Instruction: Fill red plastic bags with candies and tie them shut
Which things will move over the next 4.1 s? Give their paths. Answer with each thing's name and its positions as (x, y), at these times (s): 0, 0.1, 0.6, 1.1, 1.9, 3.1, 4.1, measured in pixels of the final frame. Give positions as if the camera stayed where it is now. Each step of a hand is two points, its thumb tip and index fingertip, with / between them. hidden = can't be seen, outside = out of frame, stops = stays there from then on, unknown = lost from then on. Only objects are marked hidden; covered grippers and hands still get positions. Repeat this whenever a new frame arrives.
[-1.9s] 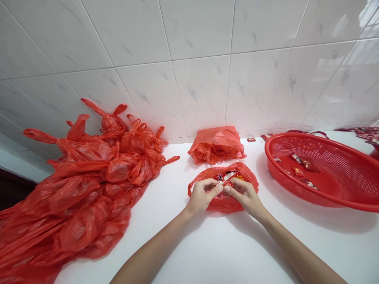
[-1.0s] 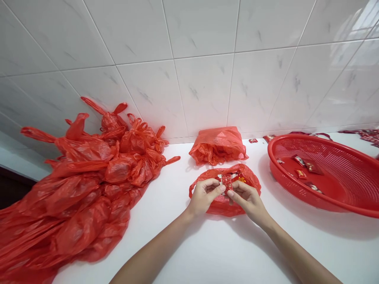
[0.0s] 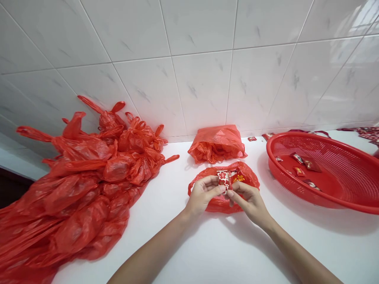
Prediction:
left hand: (229, 187)/(227, 182) (229, 187)/(227, 186) (227, 188)/(226, 186) (229, 188)/(232, 192) (227, 188)/(233, 189) (225, 188)/(229, 190) (210, 182)/(215, 178)
right hand: (227, 191)/(228, 199) (226, 193)/(230, 202) (230, 190)/(230, 197) (236, 188)/(233, 195) (238, 186)/(238, 197) (235, 187)/(236, 197) (245, 177)/(244, 183)

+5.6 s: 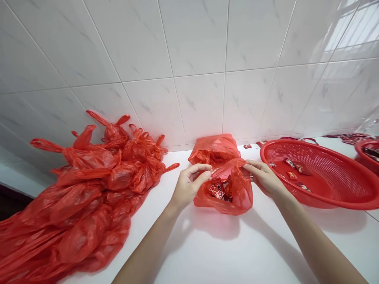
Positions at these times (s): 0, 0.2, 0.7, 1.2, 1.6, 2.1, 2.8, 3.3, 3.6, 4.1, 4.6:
red plastic bag filled with candies: (224, 189) (226, 192) (220, 180) (207, 181) (221, 181) (228, 181) (233, 182) (227, 192) (232, 191) (224, 188) (219, 191)
left hand: (212, 172)/(212, 169) (232, 173)/(227, 160) (220, 135)/(217, 125) (210, 138)/(208, 131) (230, 152)/(225, 140) (231, 135)/(228, 125) (223, 142)/(226, 132) (232, 146)/(231, 135) (226, 179)/(233, 182) (207, 172)/(206, 158) (219, 158)/(223, 163)
right hand: (240, 165)/(238, 170) (231, 160)/(230, 167) (221, 187)/(217, 147) (222, 195)/(213, 170) (226, 138)/(219, 146) (236, 156)/(228, 158) (232, 147)/(233, 152) (222, 156)/(232, 171) (217, 159)/(217, 173) (217, 165)/(216, 176) (219, 164)/(206, 153)

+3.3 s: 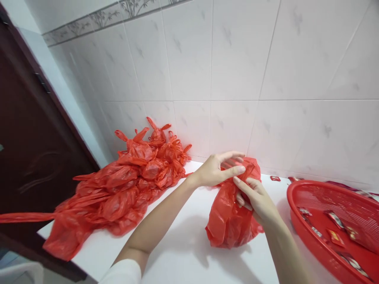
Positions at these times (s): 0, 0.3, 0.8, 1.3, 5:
red plastic bag filled with candies: (232, 214) (237, 216) (230, 210) (225, 210) (150, 137)
left hand: (244, 170)/(247, 159) (232, 200)/(238, 205) (217, 187)/(220, 174) (232, 178)/(236, 185) (222, 191)/(229, 190)
right hand: (232, 176)/(242, 194) (227, 178)/(226, 191) (226, 183)/(224, 194) (230, 184)/(220, 170) unknown

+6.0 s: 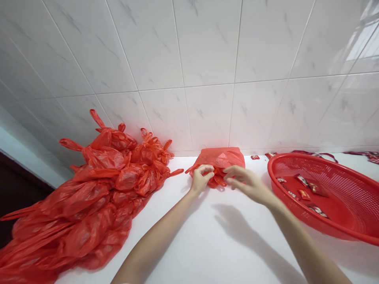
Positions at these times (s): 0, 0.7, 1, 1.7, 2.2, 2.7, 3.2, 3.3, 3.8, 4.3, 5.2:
red plastic bag with handles: hidden hidden (214, 169) (224, 165) (228, 179) (223, 191) (236, 221) (235, 217) (232, 212) (231, 210) (224, 200)
left hand: (213, 174)/(214, 172) (224, 192)/(227, 183) unknown
right hand: (223, 184)/(218, 174) (216, 175)/(220, 182) (234, 167)/(237, 177) (240, 168)/(242, 171) (240, 186)/(250, 197) (247, 201)/(256, 206) (255, 212)/(248, 203) (254, 217)/(246, 208) (256, 221)/(248, 210) (263, 237)/(266, 242) (247, 181)/(246, 180)

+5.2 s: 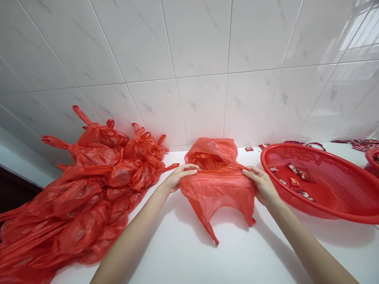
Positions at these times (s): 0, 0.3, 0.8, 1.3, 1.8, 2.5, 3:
red plastic bag with handles: (218, 191) (224, 189) (231, 198) (229, 206) (223, 197) (215, 202) (225, 187)
left hand: (200, 170)/(200, 168) (200, 176)/(196, 167) (195, 188)/(192, 176) (203, 213)/(219, 199) (205, 197)/(218, 206) (212, 190)/(217, 196) (208, 201)/(219, 208)
right hand: (240, 171)/(239, 171) (239, 174)/(238, 173) (249, 176)/(251, 173) (237, 224)/(229, 217) (232, 204)/(227, 192) (218, 206)/(219, 203) (242, 179)/(237, 172)

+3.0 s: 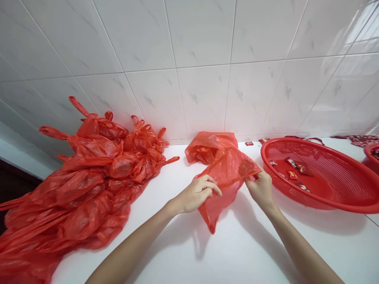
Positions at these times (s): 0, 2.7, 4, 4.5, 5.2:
red plastic bag with handles: (225, 178) (229, 190) (229, 193) stops
handful of wrapped candies: (294, 168) (272, 164) (270, 164) (272, 165) (276, 166)
left hand: (208, 192)/(219, 198) (206, 200)/(207, 193) stops
right hand: (242, 171)/(237, 165) (266, 165)/(262, 159) (265, 162)/(263, 171) (262, 165)/(268, 172) (274, 161)/(277, 165)

